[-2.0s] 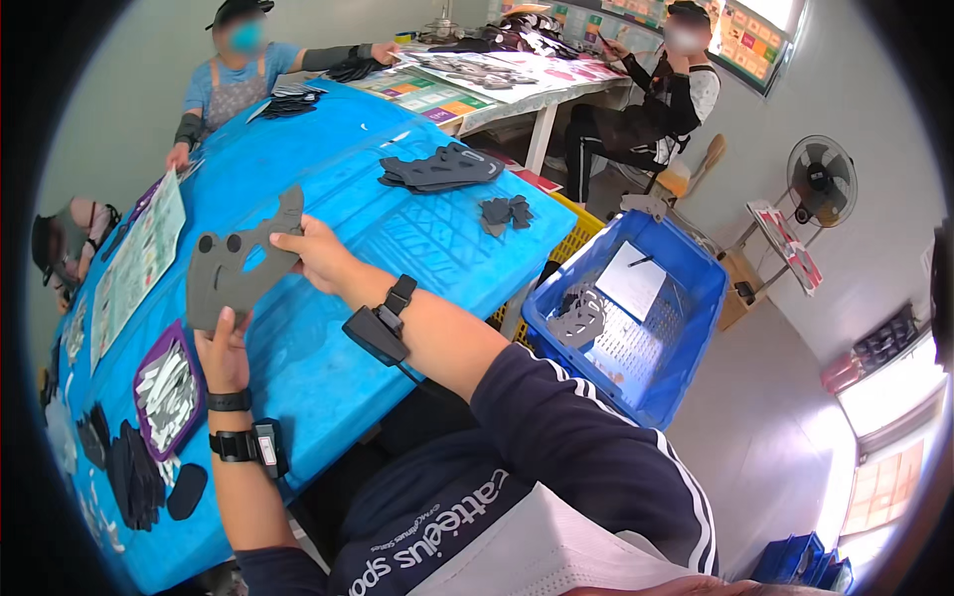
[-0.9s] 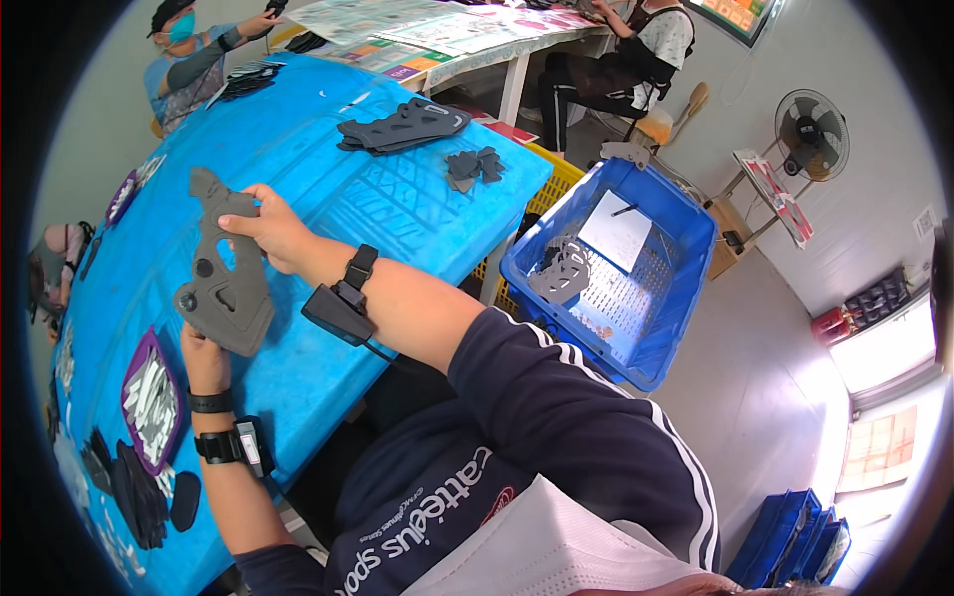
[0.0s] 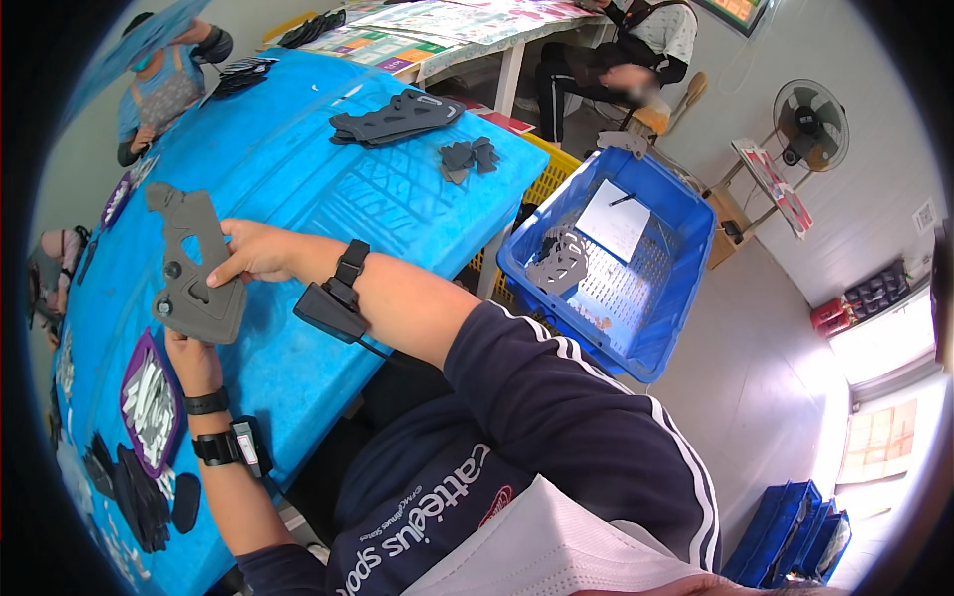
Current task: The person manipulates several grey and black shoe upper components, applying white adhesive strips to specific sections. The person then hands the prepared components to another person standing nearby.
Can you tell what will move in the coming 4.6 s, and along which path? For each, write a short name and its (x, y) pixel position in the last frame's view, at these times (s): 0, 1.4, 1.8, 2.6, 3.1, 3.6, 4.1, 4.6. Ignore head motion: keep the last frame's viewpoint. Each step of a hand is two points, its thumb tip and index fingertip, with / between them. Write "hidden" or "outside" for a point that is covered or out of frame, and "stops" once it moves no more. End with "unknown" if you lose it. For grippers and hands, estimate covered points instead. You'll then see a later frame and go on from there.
grey and black shoe upper piece: (195, 271) (199, 291) (208, 301) (196, 293) (175, 226) (188, 238) (206, 241) (209, 253)
left hand: (197, 314)/(193, 301) (205, 311)/(211, 294) (210, 308)/(222, 296) (202, 317)/(219, 292) (204, 295)/(168, 258) (208, 298)/(175, 265) (217, 294)/(223, 283) (234, 294)/(241, 288)
right hand: (213, 284)/(199, 240) (212, 291)/(196, 272) (208, 287)/(205, 290) (210, 289)/(214, 299) (180, 257)/(180, 240) (199, 261)/(198, 248) (212, 255)/(213, 260) (216, 266)/(221, 274)

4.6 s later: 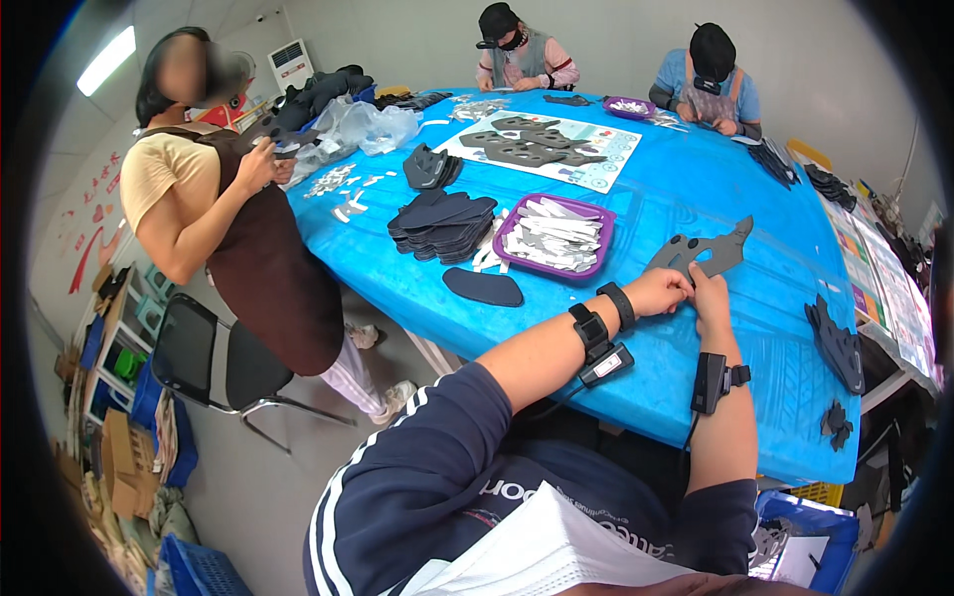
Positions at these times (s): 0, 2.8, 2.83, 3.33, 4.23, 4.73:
grey and black shoe upper piece: (701, 253) (710, 311) (711, 314) (724, 275) (693, 245) (687, 256)
left hand: (686, 294)/(691, 298) (679, 311)/(688, 306) (679, 312)/(689, 307) (688, 288)/(699, 278) (687, 266)/(689, 249) (687, 282)/(688, 246)
right hand: (692, 264)/(686, 269) (819, 533)/(839, 521) (829, 529)/(848, 520) (808, 364)/(810, 343) (708, 281)/(717, 264) (698, 297)/(701, 275)

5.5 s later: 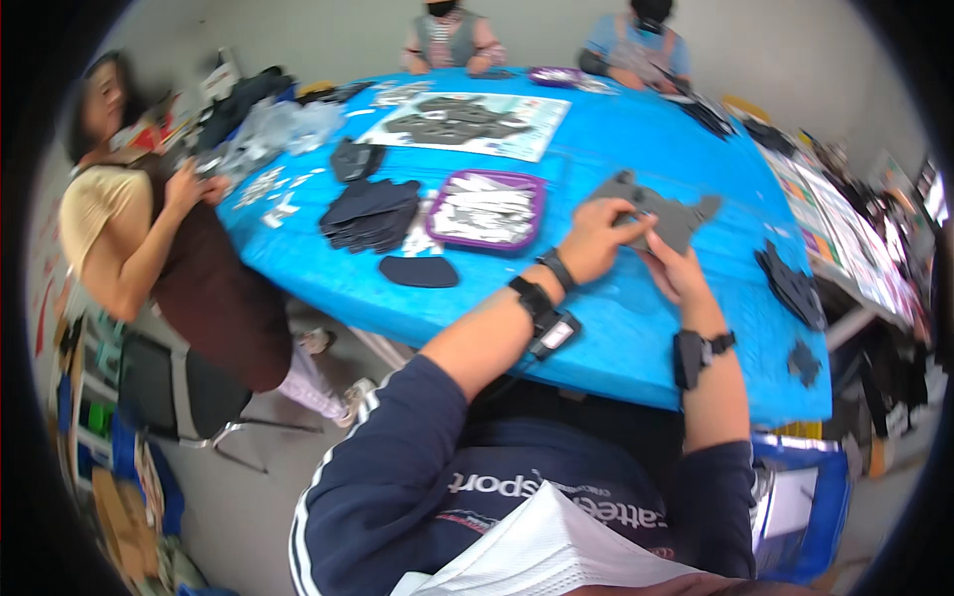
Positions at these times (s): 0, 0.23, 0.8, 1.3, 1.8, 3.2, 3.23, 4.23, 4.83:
grey and black shoe upper piece: (659, 213) (658, 205) (649, 199) (643, 199) stops
left hand: (621, 236)/(649, 223) (627, 243)/(642, 213) (621, 236)/(641, 204) (608, 205)/(587, 175) (600, 199)/(591, 178) (622, 221)/(616, 201) (622, 221)/(616, 202) (620, 218)/(615, 190) (622, 223)/(617, 187)
right hand: (650, 238)/(648, 213) (673, 220)/(669, 204) (678, 215)/(674, 204) (683, 214)/(680, 203) (664, 222)/(665, 209) (671, 224)/(673, 207) stops

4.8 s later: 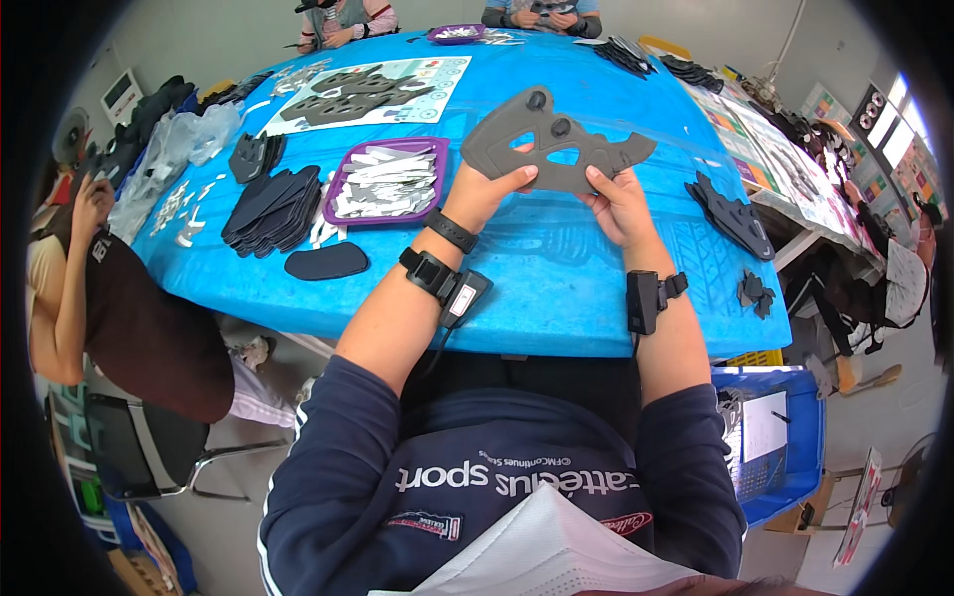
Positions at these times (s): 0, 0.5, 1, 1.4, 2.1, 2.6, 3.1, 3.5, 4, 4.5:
grey and black shoe upper piece: (549, 145) (549, 163) (547, 165) (542, 141) (577, 139) (519, 145) (532, 175) (410, 179) (492, 123) (485, 148)
purple basket of white strips: (386, 182) (386, 182) (386, 182) (386, 182) (386, 182) (386, 182) (386, 182) (386, 183) (441, 192) (441, 192)
left hand: (533, 171)/(524, 134) (551, 218)/(541, 153) (554, 236)/(552, 169) (545, 185)/(531, 133) (523, 162)/(521, 127) (522, 164)/(523, 159) (537, 179)/(540, 193) (443, 129)/(454, 129) (481, 109)/(490, 118) (484, 145)/(491, 152)
right hand: (592, 167)/(591, 147) (615, 193)/(610, 157) (613, 192)/(604, 156) (595, 173)/(596, 142) (581, 168)/(572, 154) (546, 187)/(572, 162) (533, 201)/(550, 226) (731, 200)/(718, 243) (629, 214)/(612, 232) (607, 263)/(604, 251)

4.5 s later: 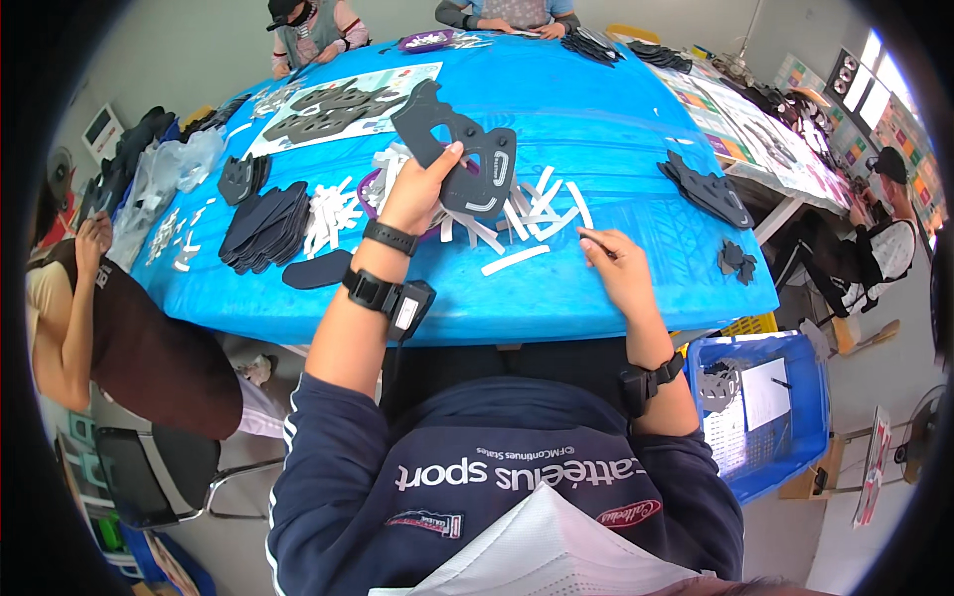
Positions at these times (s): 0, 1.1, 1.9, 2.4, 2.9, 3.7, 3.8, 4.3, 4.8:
grey and black shoe upper piece: (459, 149) (378, 247) (483, 289) (788, 241) (735, 261) (651, 230) (651, 232) stops
left hand: (457, 146)/(465, 152) (392, 277)/(390, 273) (497, 326)/(494, 302) (407, 275)/(409, 262) (396, 264)/(396, 243) (451, 260)/(447, 243) (458, 257)/(452, 238) (297, 292)/(312, 301) (302, 258)/(302, 290)
right hand: (585, 245)/(582, 234) (713, 310)/(714, 299) (542, 333)/(544, 333) (753, 308)/(759, 311) (766, 335)/(787, 326) (659, 284)/(669, 260) (658, 282)/(669, 257) (745, 370)/(740, 375) (782, 331)/(773, 346)

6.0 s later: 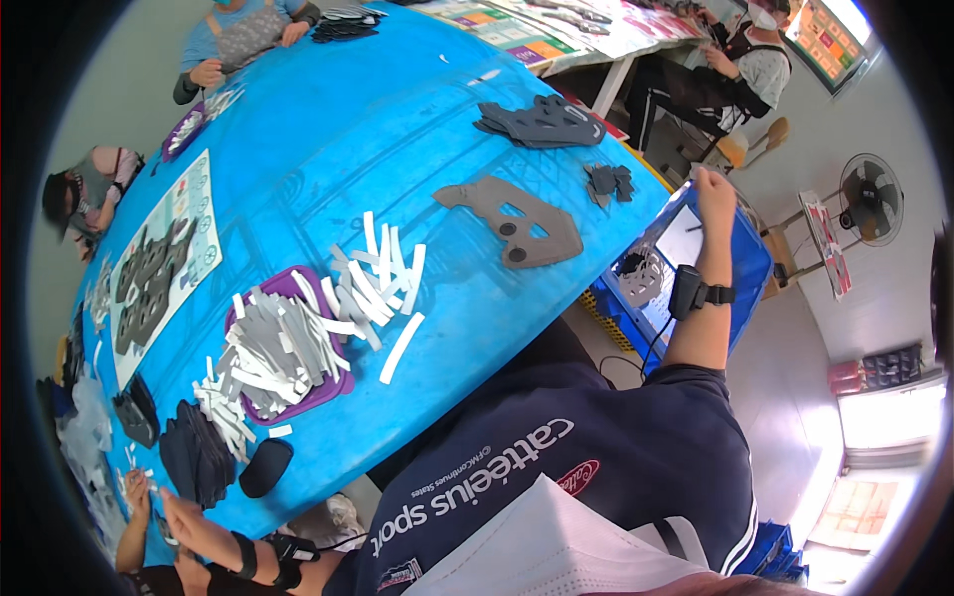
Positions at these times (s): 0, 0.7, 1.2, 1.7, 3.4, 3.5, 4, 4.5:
bunch of white adhesive strips: (374, 277) (374, 277) (374, 277) (374, 277) (390, 273) (395, 282) (401, 276) (373, 179)
left hand: (169, 500)/(176, 495) (255, 408)/(246, 405) (232, 375)/(222, 352) (258, 413)/(248, 402) (264, 452)/(263, 444) (313, 500)/(315, 497) (273, 490)/(328, 509) (253, 499)/(320, 490)
right hand: (699, 169)/(696, 180) (341, 313)/(341, 291) (333, 344)/(322, 333) (432, 275)/(452, 292) (423, 284)/(394, 288) (429, 285)/(402, 285) (413, 281)/(398, 273) (367, 219)/(365, 207)

